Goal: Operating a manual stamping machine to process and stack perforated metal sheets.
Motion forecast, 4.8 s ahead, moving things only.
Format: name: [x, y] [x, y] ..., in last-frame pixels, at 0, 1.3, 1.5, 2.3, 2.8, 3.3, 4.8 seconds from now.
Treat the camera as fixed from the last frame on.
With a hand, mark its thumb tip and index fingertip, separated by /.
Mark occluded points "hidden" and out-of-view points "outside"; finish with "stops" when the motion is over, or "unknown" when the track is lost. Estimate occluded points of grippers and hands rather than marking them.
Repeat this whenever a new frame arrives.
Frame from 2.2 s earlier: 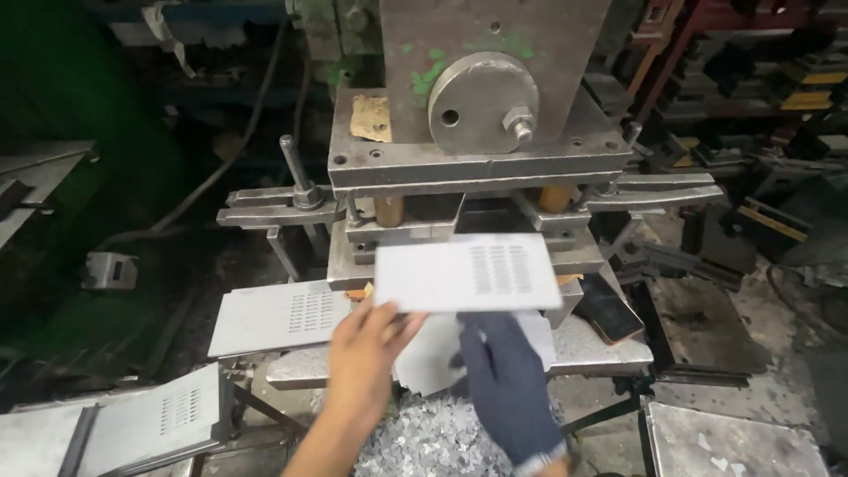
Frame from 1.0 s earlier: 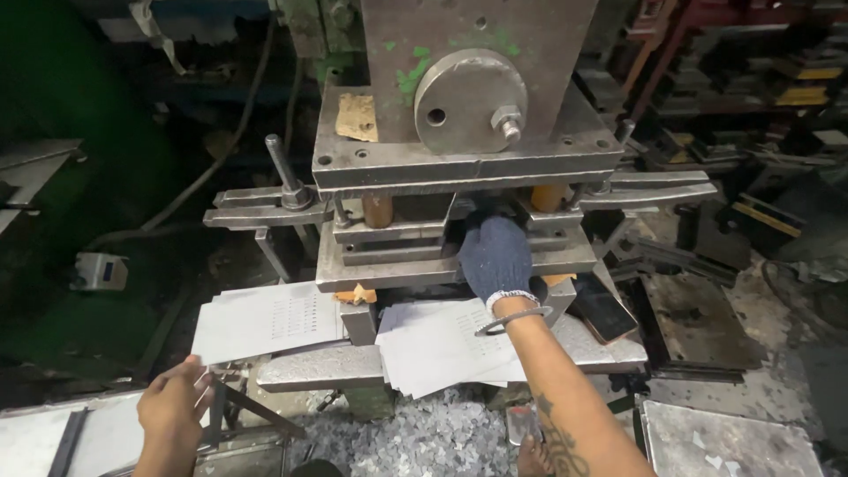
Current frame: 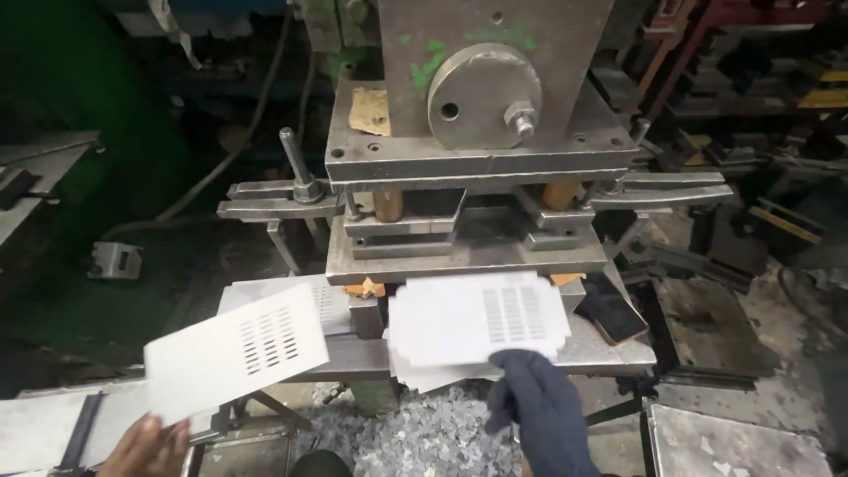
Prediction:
perforated metal sheet: [477, 319] [453, 343] [453, 343] [453, 343] hidden hidden hidden
perforated metal sheet: hidden [474, 214] [472, 216] [471, 284] [449, 366] [458, 337] hidden
perforated metal sheet: [272, 291] [272, 291] [285, 309] [195, 371] [436, 305] [473, 216] [471, 329]
perforated metal sheet: hidden hidden hidden [282, 322] [282, 322] [282, 322] [299, 338]
right hand: [510, 352]/[491, 360] [478, 227]/[484, 239] [477, 228]/[485, 240] [501, 322]/[484, 325] [478, 362]/[471, 368] [471, 228]/[476, 237] [507, 358]/[488, 359]

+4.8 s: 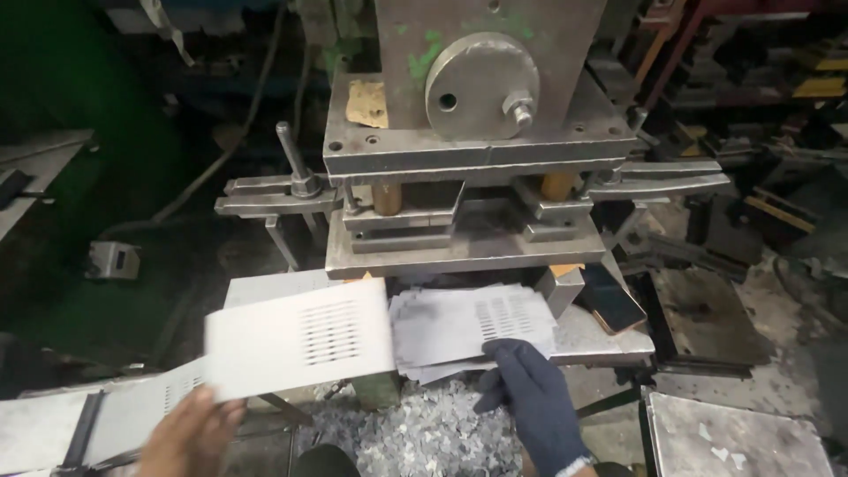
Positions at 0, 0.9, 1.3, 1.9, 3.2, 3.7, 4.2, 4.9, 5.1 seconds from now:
perforated metal sheet: [470, 326] [453, 333] [453, 333] [453, 333] hidden hidden hidden hidden hidden
perforated metal sheet: [299, 339] [475, 209] [473, 210] [467, 223] [451, 334] [451, 334] [451, 334] hidden hidden
perforated metal sheet: [276, 288] [276, 288] [289, 310] [271, 335] [474, 210] [472, 210] [462, 224] [472, 326] [487, 338]
perforated metal sheet: hidden hidden hidden [268, 301] [268, 301] [286, 308] [251, 318] [206, 329] [384, 292]
left hand: [203, 390]/[215, 391] [258, 334]/[275, 334] [227, 330]/[224, 336] [208, 395]/[213, 398] [319, 297]/[334, 289] [230, 323]/[226, 333] [175, 348]/[180, 354] [92, 359]/[112, 367] [269, 331]/[277, 333]
right hand: [507, 354]/[488, 355] [490, 218]/[495, 229] [481, 222]/[490, 235] [489, 235]/[485, 233] [482, 218]/[490, 230] [476, 221]/[483, 230] [485, 221]/[483, 229] [493, 355]/[479, 362] [482, 354]/[472, 359]

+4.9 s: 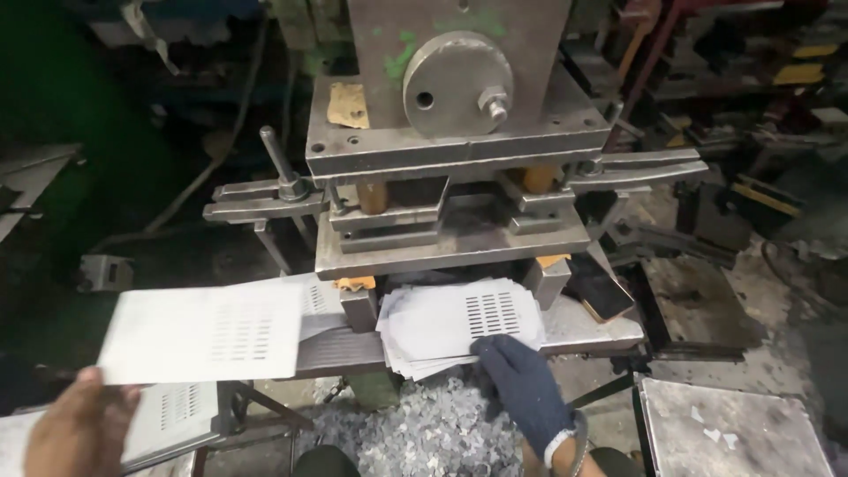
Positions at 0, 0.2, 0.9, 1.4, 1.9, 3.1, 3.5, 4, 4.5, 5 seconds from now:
perforated metal sheet: [464, 319] [479, 331] [446, 329] [446, 329] [446, 329] hidden hidden hidden hidden hidden
perforated metal sheet: [201, 334] [376, 290] [457, 209] [456, 215] [454, 229] [440, 329] [440, 329] [440, 329] [440, 329] hidden
perforated metal sheet: [313, 299] [313, 299] [313, 299] [276, 326] [253, 359] [459, 252] [458, 202] [460, 207] [455, 216] [464, 318]
perforated metal sheet: hidden hidden hidden hidden [264, 309] [264, 309] [264, 309] [285, 311] [263, 327] [200, 359]
left hand: [87, 367]/[108, 375] [263, 332]/[272, 335] [307, 356]/[324, 355] [194, 375]/[217, 376] [183, 420]/[188, 415] [375, 283]/[397, 281] [311, 334]/[332, 331] [220, 340]/[219, 346] [191, 369]/[209, 376] [111, 415]/[131, 417]
right hand: [486, 347]/[473, 354] [475, 346]/[465, 352] [467, 216]/[473, 226] [464, 221]/[472, 229] [476, 249]/[465, 255] [462, 292]/[453, 291] [466, 213]/[473, 223] [468, 217]/[475, 230] [475, 226]/[474, 226] [502, 345]/[482, 348]

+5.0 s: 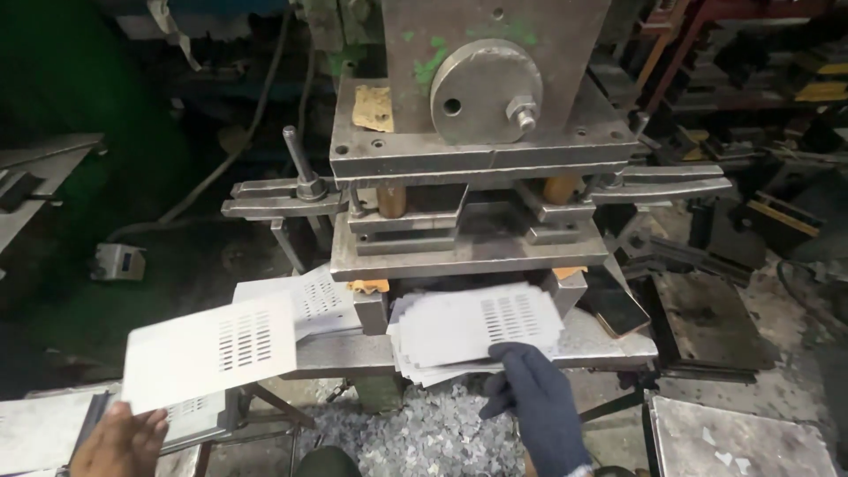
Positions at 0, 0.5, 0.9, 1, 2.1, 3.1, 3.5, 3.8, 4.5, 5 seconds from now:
perforated metal sheet: [477, 325] [452, 336] [452, 336] [452, 336] [452, 336] hidden hidden hidden hidden hidden
perforated metal sheet: [211, 352] [480, 240] [474, 216] [475, 212] [466, 242] [454, 331] [454, 331] [454, 331] [454, 331] hidden
perforated metal sheet: [305, 302] [305, 302] [305, 302] [305, 302] [260, 339] [472, 209] [473, 211] [473, 212] [481, 251] [458, 336]
perforated metal sheet: hidden hidden hidden hidden [275, 303] [275, 303] [275, 303] [287, 306] [381, 288] [472, 271]
left hand: [122, 404]/[140, 407] [388, 272]/[411, 277] [305, 368]/[323, 366] [263, 386]/[282, 382] [206, 397]/[207, 398] [335, 303]/[354, 301] [223, 326]/[208, 330] [224, 331]/[225, 338] unknown
right hand: [515, 354]/[494, 356] [480, 267]/[474, 270] [487, 219]/[494, 230] [489, 221]/[496, 231] [499, 270]/[486, 270] [475, 221]/[483, 232] [482, 222]/[488, 234] [482, 222]/[488, 232] [509, 280]/[489, 284] [508, 342]/[500, 353]

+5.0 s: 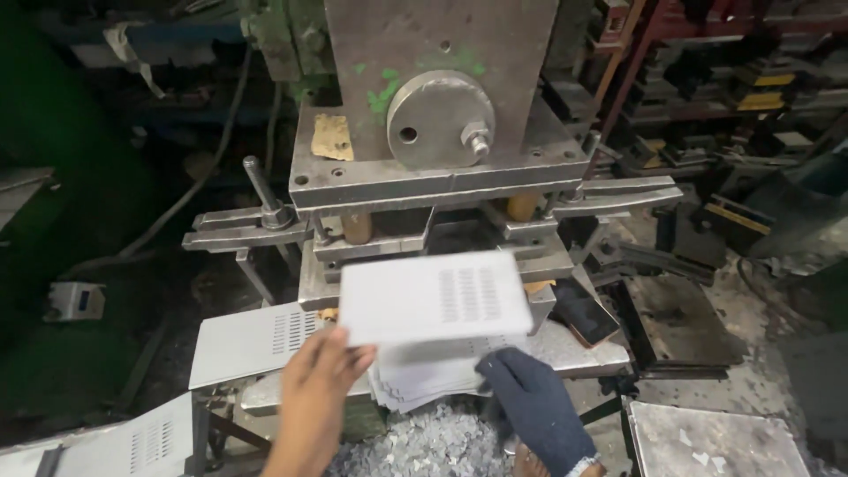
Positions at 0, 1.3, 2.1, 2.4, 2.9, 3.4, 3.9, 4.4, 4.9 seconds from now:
perforated metal sheet: [435, 297] [440, 239] [437, 230] [439, 234] [452, 327] [437, 379] [431, 368] stops
perforated metal sheet: [254, 344] [254, 344] [254, 344] [254, 344] [254, 344] [249, 358] [256, 348] [195, 391] [441, 248]
left hand: [334, 331]/[353, 333] [239, 355]/[212, 369] [240, 355]/[209, 375] [241, 357]/[208, 372] [242, 358]/[199, 377] [209, 371]/[189, 384] [182, 400]/[200, 406] [116, 445]/[135, 440] [344, 302]/[377, 301]
right hand: [481, 361]/[475, 372] [451, 244]/[459, 254] [453, 221]/[459, 220] [456, 234]/[461, 229] [483, 322]/[469, 316] [482, 387]/[481, 375] [470, 397]/[478, 385] [458, 431]/[458, 420] [436, 268]/[442, 271]

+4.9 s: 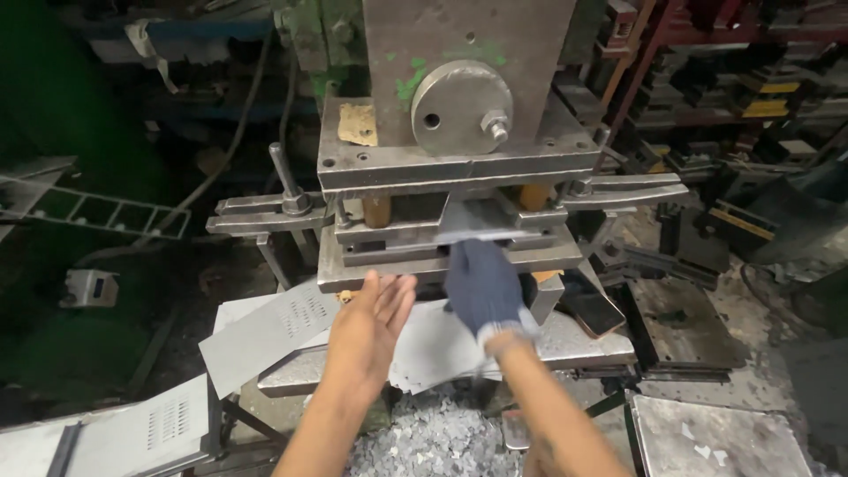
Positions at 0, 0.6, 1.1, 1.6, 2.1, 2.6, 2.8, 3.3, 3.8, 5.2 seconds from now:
perforated metal sheet: [466, 225] [461, 221] [460, 228] [461, 240] [449, 342] [449, 342] [449, 342] [449, 342] [449, 342] hidden
perforated metal sheet: [269, 338] [269, 338] [267, 337] [218, 344] [446, 287] [460, 224] [459, 218] [459, 224] [452, 232] [453, 337]
perforated metal sheet: [238, 313] [238, 313] [238, 313] [238, 313] [238, 313] [238, 313] [238, 313] [276, 327] [251, 323] [458, 221]
left hand: [368, 280]/[398, 282] [200, 413]/[223, 416] [212, 402]/[219, 400] [140, 409]/[153, 406] [350, 307]/[362, 308] [345, 300]/[365, 303] [252, 324]/[262, 324] [209, 342]/[211, 347] [161, 339]/[167, 341] [310, 326]/[323, 323]
right hand: [456, 251]/[460, 255] [465, 233]/[472, 242] [465, 232]/[473, 243] [479, 267]/[467, 260] [486, 351]/[481, 362] [463, 231]/[470, 242] [472, 228]/[477, 240] [469, 230]/[475, 243] [468, 239]/[468, 239] [468, 225]/[475, 235]

